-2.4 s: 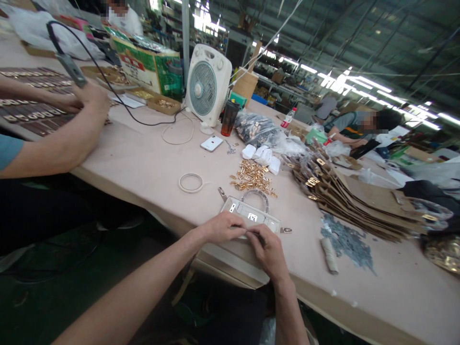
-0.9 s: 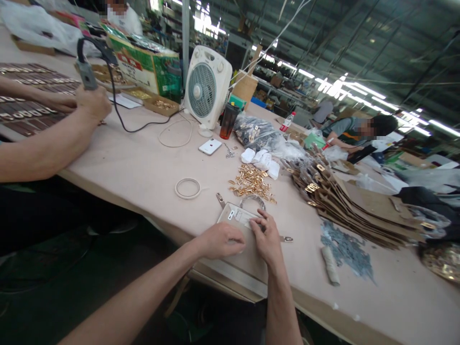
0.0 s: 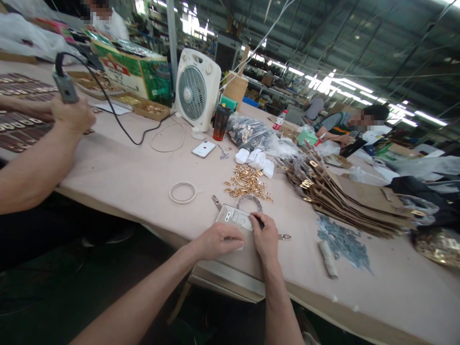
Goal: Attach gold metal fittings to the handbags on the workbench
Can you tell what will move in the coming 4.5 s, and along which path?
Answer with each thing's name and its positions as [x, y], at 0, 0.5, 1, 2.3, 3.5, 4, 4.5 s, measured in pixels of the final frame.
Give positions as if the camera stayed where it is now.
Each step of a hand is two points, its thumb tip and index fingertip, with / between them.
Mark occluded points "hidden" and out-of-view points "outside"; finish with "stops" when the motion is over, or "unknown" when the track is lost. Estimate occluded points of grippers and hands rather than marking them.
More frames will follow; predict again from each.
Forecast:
left hand: [243, 246]/[247, 246] [242, 244]/[253, 223] [237, 252]/[249, 226] [243, 248]/[241, 253] [239, 263]/[239, 265] [238, 264]/[237, 264] [235, 268]/[239, 267]
right hand: [253, 218]/[251, 215] [268, 232]/[268, 224] [245, 244]/[240, 237] [245, 247]/[243, 249] [229, 212]/[228, 215] [225, 216]/[227, 214] [229, 208]/[230, 209]

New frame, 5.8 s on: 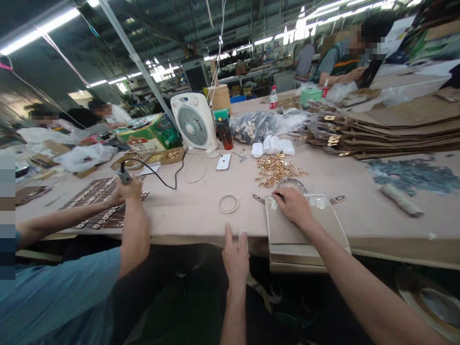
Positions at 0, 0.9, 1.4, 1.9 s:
tan handbag panel with cream lining: [303, 230] [311, 225] [356, 232] outside
left hand: [245, 233]/[227, 226] [289, 228]/[267, 213] [348, 255]/[348, 247] unknown
right hand: [277, 195]/[275, 195] [327, 185]/[311, 185] [380, 279]/[375, 245] unknown

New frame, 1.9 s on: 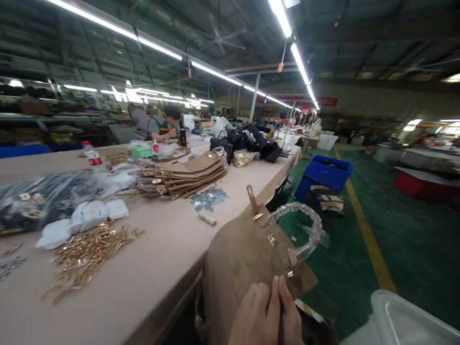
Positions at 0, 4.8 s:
right hand: [278, 285]/[264, 285] [169, 279]/[177, 286]

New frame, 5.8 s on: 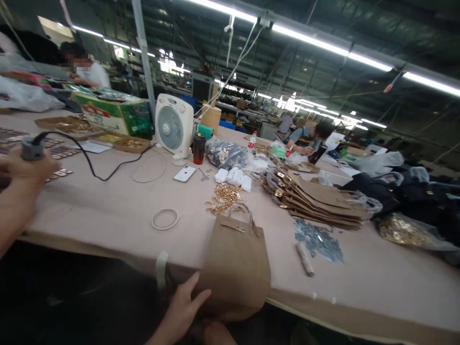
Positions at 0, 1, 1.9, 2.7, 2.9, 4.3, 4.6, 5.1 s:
brown handbag panel with wrapped handle: [237, 264] [216, 273] [220, 268] [220, 268] [220, 268] [214, 270] [229, 270] [226, 270]
small gold metal fitting: hidden hidden hidden [241, 209] [253, 207] [238, 236] [223, 239] [219, 239]
left hand: [210, 288]/[211, 272] [181, 304]/[173, 300] [223, 254]/[228, 254] [224, 255]/[228, 254] [226, 255]/[228, 254] [202, 233]/[201, 227] [208, 232]/[209, 229] [209, 233]/[209, 229]
right hand: outside [218, 258]/[214, 251] [246, 210]/[243, 209] [239, 210]/[238, 210] [247, 207]/[250, 205] [234, 240]/[237, 239] [219, 241]/[221, 241] [215, 241]/[218, 243]

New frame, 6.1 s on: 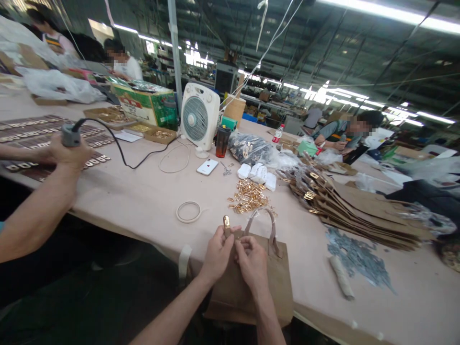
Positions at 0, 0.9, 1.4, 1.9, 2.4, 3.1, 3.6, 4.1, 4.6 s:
brown handbag panel with wrapped handle: [252, 276] [250, 276] [250, 274] [250, 273] [256, 279] [257, 279] [261, 281] stops
small gold metal fitting: hidden hidden [230, 203] [260, 228] [272, 227] [266, 228] [265, 228] [257, 228] [258, 231]
left hand: [234, 234]/[236, 229] [233, 235]/[227, 216] [232, 234]/[225, 215] [234, 233]/[227, 213] [254, 250]/[257, 247] [248, 216]/[247, 217] [241, 208]/[237, 199] [253, 230]/[252, 225] [254, 232]/[254, 227]
right hand: [237, 238]/[238, 244] [234, 206]/[228, 204] [230, 202]/[228, 203] [264, 227]/[260, 229] [274, 227]/[268, 230] [271, 230]/[266, 230] [270, 230]/[265, 229] [261, 234]/[257, 232] [262, 235]/[257, 232]

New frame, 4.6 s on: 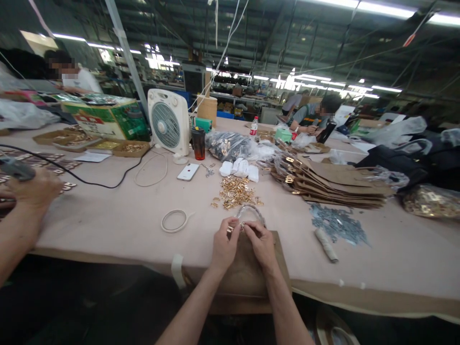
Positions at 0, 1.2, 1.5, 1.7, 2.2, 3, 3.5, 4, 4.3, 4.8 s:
brown handbag panel with wrapped handle: [246, 270] [249, 260] [251, 261] [256, 263] [256, 263] [256, 263] [256, 263] [254, 262] [255, 261] [253, 265]
small gold metal fitting: [242, 224] [247, 228] [248, 227] [261, 221] [250, 228] [287, 232] [280, 241] [274, 238] [276, 238] [278, 236]
left hand: [239, 226]/[238, 221] [245, 232]/[245, 226] [246, 232]/[245, 226] [249, 235]/[246, 224] [248, 234]/[250, 233] [246, 232]/[249, 227] [261, 235]/[276, 225] [275, 231]/[276, 231] [283, 225]/[287, 219] [271, 253]/[261, 232]
right hand: [246, 227]/[242, 225] [250, 227]/[245, 225] [250, 227]/[247, 225] [264, 222]/[262, 218] [252, 228]/[250, 225] [288, 233]/[287, 231] [283, 242]/[281, 240] [275, 242]/[272, 239] [273, 241]/[270, 238] [278, 236]/[277, 239]

